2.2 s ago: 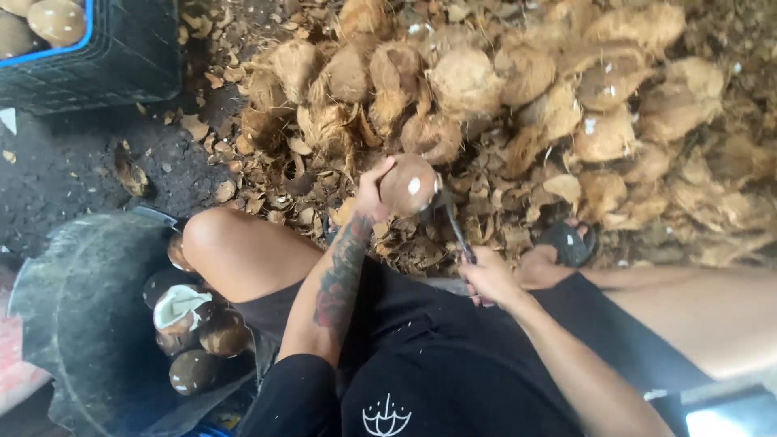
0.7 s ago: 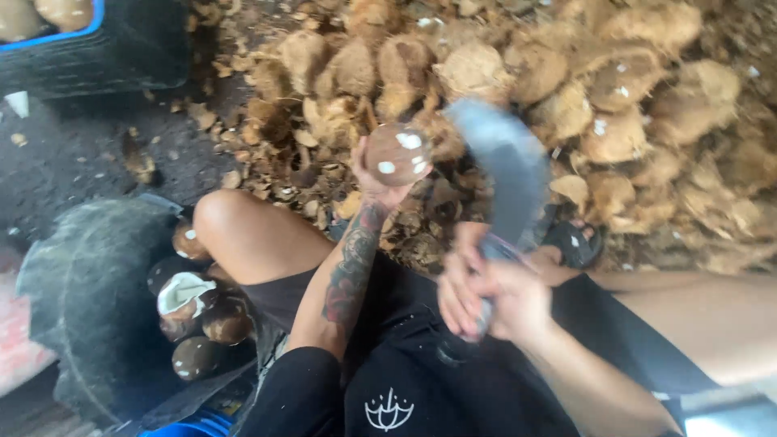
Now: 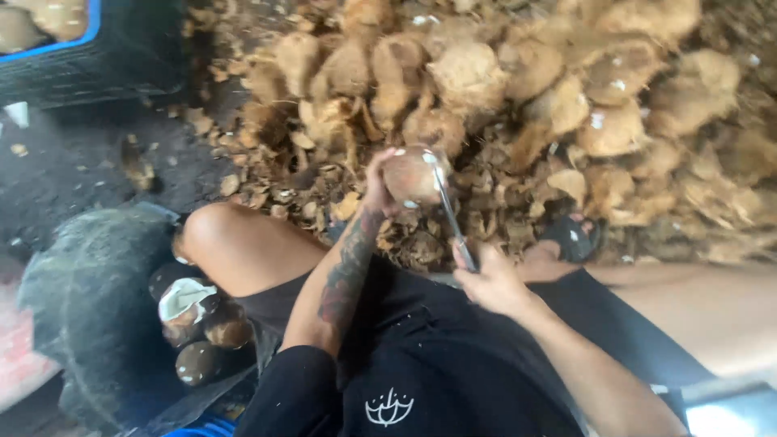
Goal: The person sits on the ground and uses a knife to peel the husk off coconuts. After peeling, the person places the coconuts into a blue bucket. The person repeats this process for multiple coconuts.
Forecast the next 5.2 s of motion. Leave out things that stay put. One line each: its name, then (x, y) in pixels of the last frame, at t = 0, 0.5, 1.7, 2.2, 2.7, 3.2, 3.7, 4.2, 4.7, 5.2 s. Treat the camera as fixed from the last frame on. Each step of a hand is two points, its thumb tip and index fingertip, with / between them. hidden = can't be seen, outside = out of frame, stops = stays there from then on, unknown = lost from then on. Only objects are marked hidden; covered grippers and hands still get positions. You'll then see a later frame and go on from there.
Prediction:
curved knife: (450, 216) (535, 347) (494, 300) (455, 248) (432, 218) (440, 226) (488, 244) (470, 214) (478, 223) (457, 182)
left hand: (395, 149)/(419, 152) (393, 160)/(416, 157) (393, 144)/(413, 153) (392, 149)/(415, 157) (389, 151)/(409, 161) (393, 148)/(417, 154) (400, 148)/(428, 151) (381, 147)/(404, 145) (403, 156)/(418, 163) (380, 145)/(394, 142)
right hand: (458, 274)/(463, 274) (465, 290)/(470, 268) (467, 263)/(469, 250) (456, 267)/(455, 244) (454, 263)/(454, 247) (459, 264)/(462, 250) (468, 268)/(468, 249) (462, 248)/(469, 238) (466, 260)/(467, 251) (456, 224)/(464, 200)

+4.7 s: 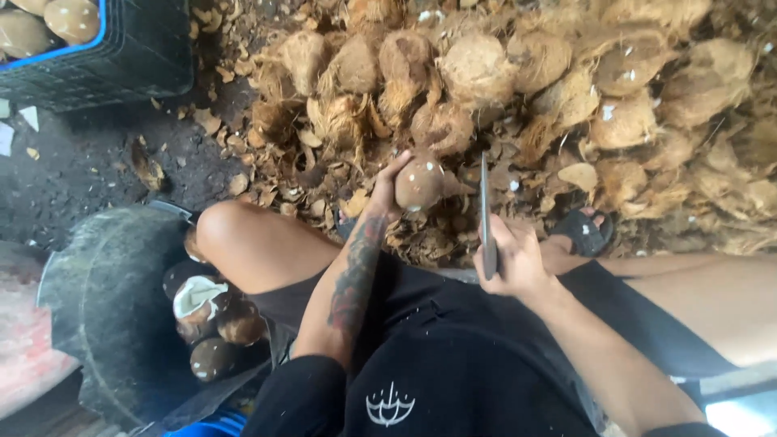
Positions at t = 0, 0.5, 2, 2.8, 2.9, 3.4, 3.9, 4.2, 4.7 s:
smooth brown peeled coconut: (419, 182) (407, 170) (149, 287) (191, 264) (215, 264) stops
curved knife: (486, 218) (461, 179) hidden hidden hidden (481, 218) stops
pale fibrous coconut: (476, 69) (476, 69) (476, 69) (476, 69) (476, 69) (476, 69) (467, 90) (456, 175) (474, 183)
left hand: (408, 153)/(423, 160) (384, 143)/(398, 140) (95, 363)/(132, 323) (168, 292)/(187, 285) (136, 259)/(149, 251) (373, 94)/(385, 89) (402, 123)/(394, 112) (445, 186)/(462, 130) (485, 219)/(470, 150)
right hand: (476, 256)/(477, 246) (463, 220)/(470, 196) (171, 307)/(124, 289) (225, 273)/(201, 257) (163, 224)/(140, 222) (485, 78)/(515, 53) (488, 101)/(502, 82) (476, 176)/(475, 145) (498, 134)/(491, 141)

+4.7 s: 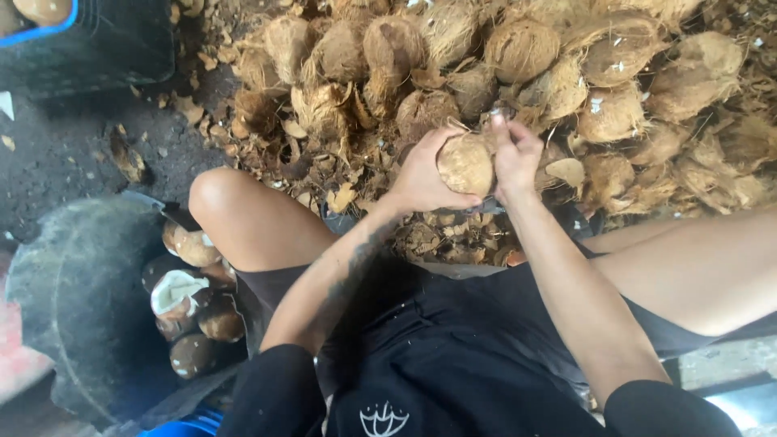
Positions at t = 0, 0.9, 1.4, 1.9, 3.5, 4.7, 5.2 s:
pale fibrous coconut: (465, 165) (453, 148) (462, 151) (457, 153) (440, 163) (458, 172) (458, 182)
left hand: (476, 202)/(462, 131) (468, 171)/(448, 112) (480, 180)/(455, 111) (464, 169)/(452, 110) (432, 179)/(429, 128) (448, 178)/(456, 133) (459, 164)/(460, 140)
right hand: (492, 115)/(484, 122) (497, 126)/(494, 128) (503, 137)/(499, 127) (494, 130)/(498, 126) outside (486, 89)/(486, 108) (513, 109)/(491, 153)

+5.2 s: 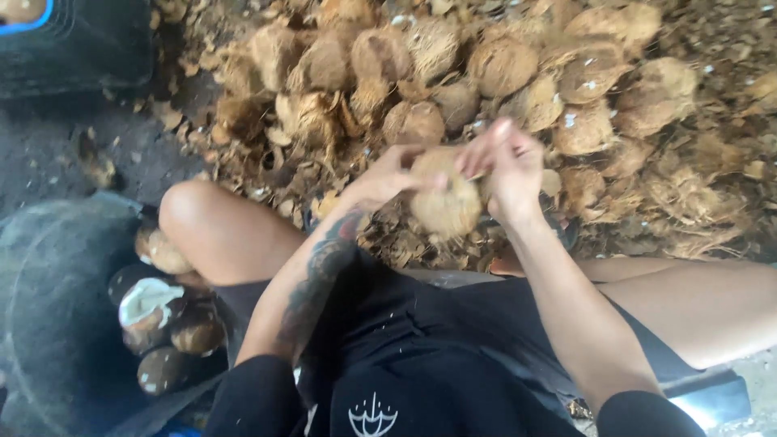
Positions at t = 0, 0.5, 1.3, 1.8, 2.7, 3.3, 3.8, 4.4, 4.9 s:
curved knife: (468, 209) (468, 209) (468, 209) (468, 209) (488, 198) (541, 263) (438, 225) (437, 233) (434, 225)
pale fibrous coconut: (446, 194) (431, 188) (405, 155) (362, 162) (391, 170) (397, 180) (408, 180) (400, 190) (401, 190)
tuft of husk fibre: hidden (478, 162) (735, 110) (683, 170) stops
left hand: (446, 177)/(446, 155) (413, 182)/(457, 141) (376, 144)/(411, 136) (334, 138)/(367, 136) (359, 141)/(386, 145) (375, 152)/(396, 160) (384, 146)/(412, 158) (382, 160)/(402, 162) (383, 159)/(403, 165)
right hand: (498, 125)/(478, 166) (544, 64)/(524, 139) (753, 182)/(753, 172) (628, 135)/(622, 121) (465, 274)/(473, 273) (448, 287)/(455, 291) (433, 286)/(441, 296) (446, 280)/(449, 284) (445, 272)/(448, 278)

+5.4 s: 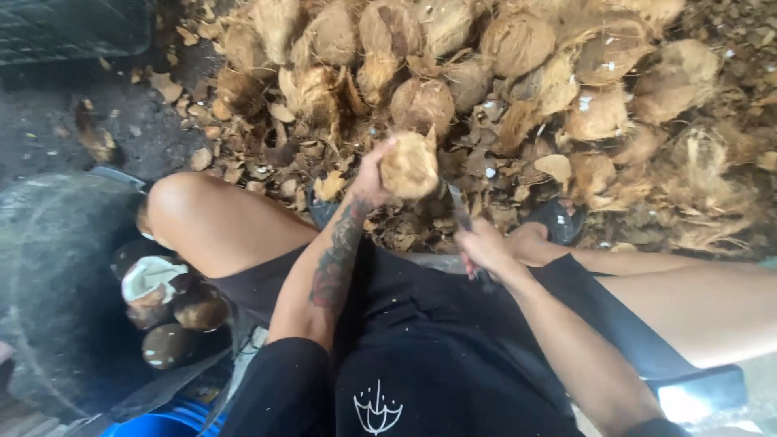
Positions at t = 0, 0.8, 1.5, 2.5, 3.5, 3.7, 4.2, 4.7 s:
curved knife: (461, 216) (470, 210) (487, 209) (477, 204) (452, 201) (463, 203) (463, 217) (456, 232)
pale fibrous coconut: (409, 165) (407, 168) (406, 155) (406, 160) (402, 159) (406, 158) (397, 159) (397, 152)
left hand: (394, 135)/(415, 139) (387, 128)/(421, 134) (377, 127)/(408, 127) (381, 131)/(409, 133) (386, 133)/(401, 133) (383, 134)/(401, 138) (375, 132)/(393, 130) (369, 130)/(393, 127)
right hand: (456, 241)/(455, 250) (460, 235)/(467, 251) (466, 238)/(471, 265) (465, 243)/(471, 261) (448, 243)/(460, 267) (455, 236)/(461, 267) (456, 245)/(458, 255) (442, 244)/(446, 261)

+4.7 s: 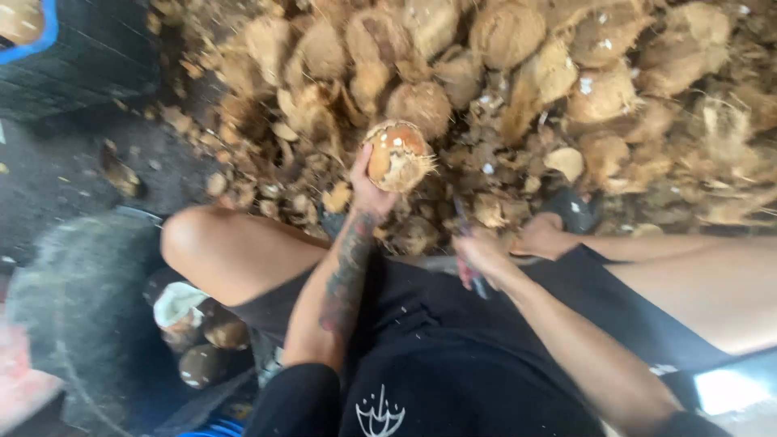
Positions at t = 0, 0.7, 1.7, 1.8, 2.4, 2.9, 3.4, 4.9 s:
curved knife: (465, 231) (481, 201) (661, 227) (559, 292) (532, 266) (567, 260) (548, 185) (524, 183)
pale fibrous coconut: (397, 157) (400, 159) (405, 163) (404, 166) (399, 170) (402, 172) (404, 171) (396, 153)
left hand: (367, 139)/(391, 132) (362, 137)/(394, 129) (392, 146)/(403, 137) (384, 142)/(402, 142) (375, 141)/(397, 146) (383, 141)/(401, 148) (378, 143)/(407, 144) (363, 135)/(390, 131)
right hand: (452, 244)/(457, 261) (470, 229)/(470, 246) (484, 285)/(493, 290) (465, 254)/(470, 258) (468, 256)/(473, 259) (482, 264)/(485, 277) (471, 251)/(475, 258) (471, 238)/(462, 264)

